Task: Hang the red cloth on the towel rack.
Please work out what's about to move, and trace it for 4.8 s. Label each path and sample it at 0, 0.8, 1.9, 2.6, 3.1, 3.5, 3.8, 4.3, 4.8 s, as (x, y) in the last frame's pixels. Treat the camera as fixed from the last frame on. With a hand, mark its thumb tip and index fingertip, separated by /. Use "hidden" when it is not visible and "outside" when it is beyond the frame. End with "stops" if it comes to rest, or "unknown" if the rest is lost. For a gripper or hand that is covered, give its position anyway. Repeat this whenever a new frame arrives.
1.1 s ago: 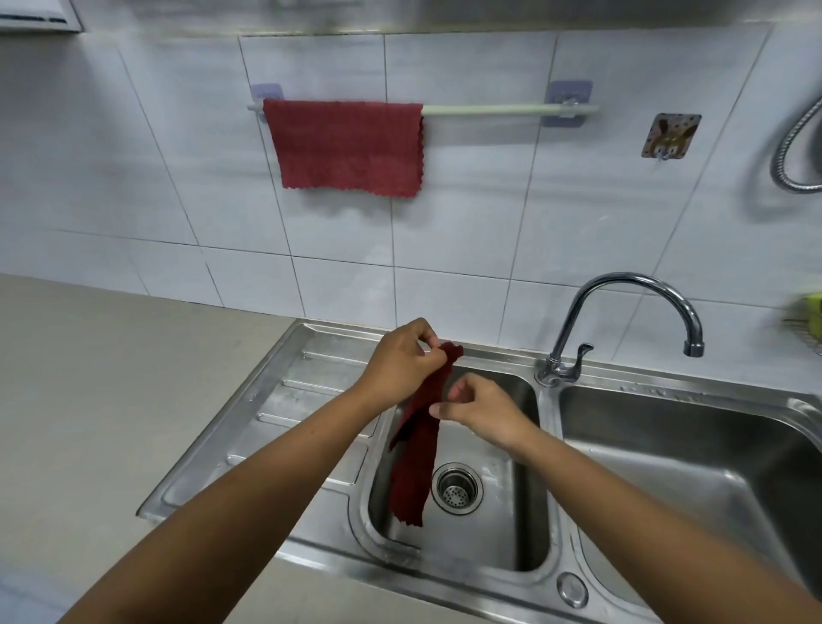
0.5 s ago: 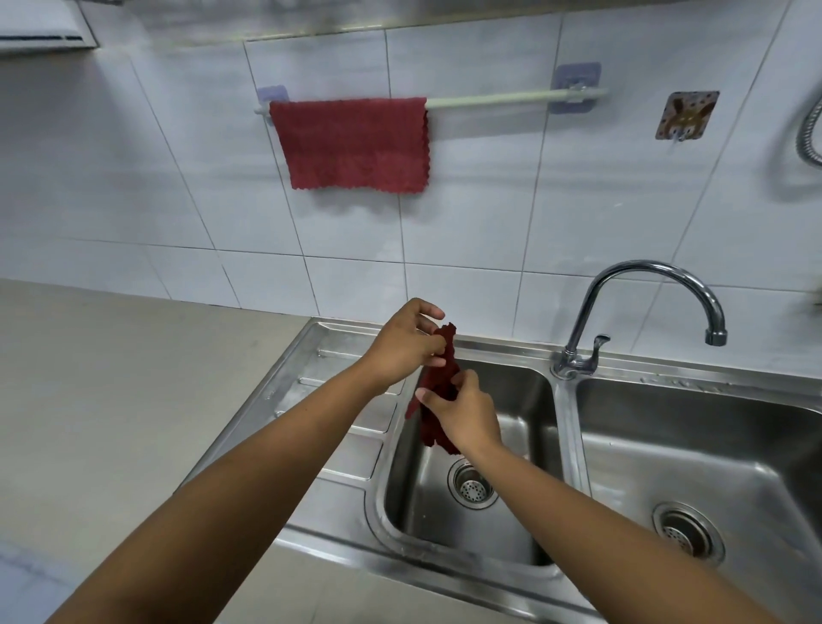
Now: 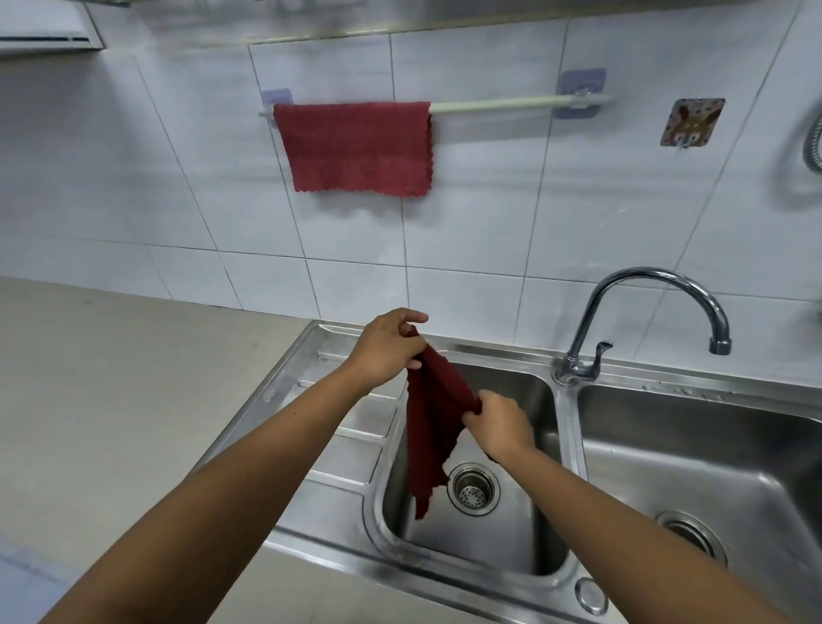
dark red cloth: (435, 412) (414, 409) (344, 379) (318, 207) (337, 372) (347, 309) (391, 316) (456, 198) (488, 150)
left hand: (418, 344)/(427, 323) (335, 350)/(337, 350) (246, 306)/(248, 308) (228, 293)/(226, 294) (231, 271)/(240, 274) (253, 263)/(254, 263) (306, 210)/(305, 212) (382, 112)/(381, 117) (439, 64)/(437, 65)
right hand: (471, 413)/(473, 414) (476, 397)/(482, 392) (420, 310)/(411, 314) (421, 269)/(412, 268) (427, 277)/(406, 272) (424, 279)/(431, 275) (484, 225)/(505, 225) (553, 111)/(549, 112) (546, 47)/(550, 49)

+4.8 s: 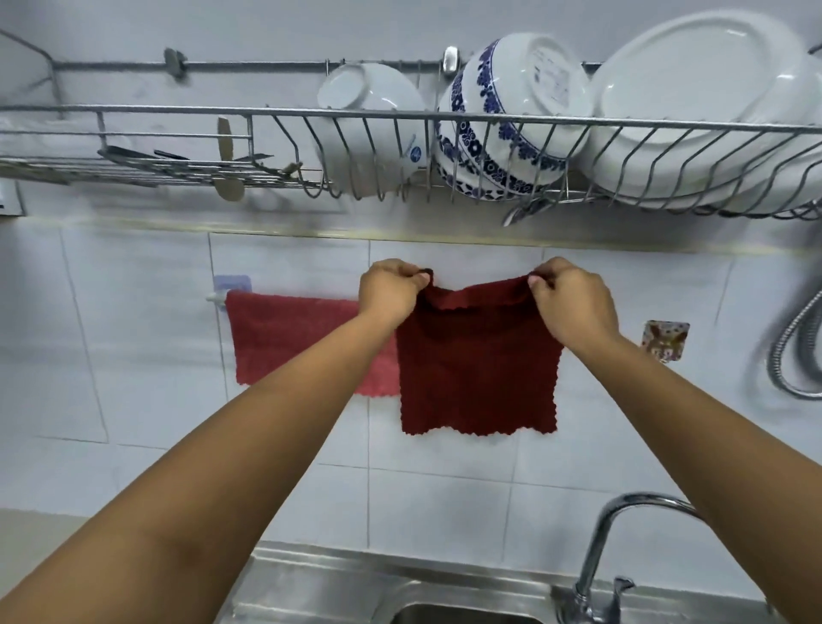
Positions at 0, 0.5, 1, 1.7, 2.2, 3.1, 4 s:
left hand: (424, 274)/(420, 273) (437, 282)/(429, 278) (441, 300)/(425, 302) (452, 304)/(435, 303) (440, 311)/(430, 303) (436, 320)/(426, 303) (429, 359)/(419, 315)
right hand: (535, 274)/(535, 272) (529, 289)/(536, 284) (515, 296)/(534, 312) (521, 313)/(538, 313) (503, 310)/(523, 307) (522, 327)/(535, 310) (520, 343)/(535, 314)

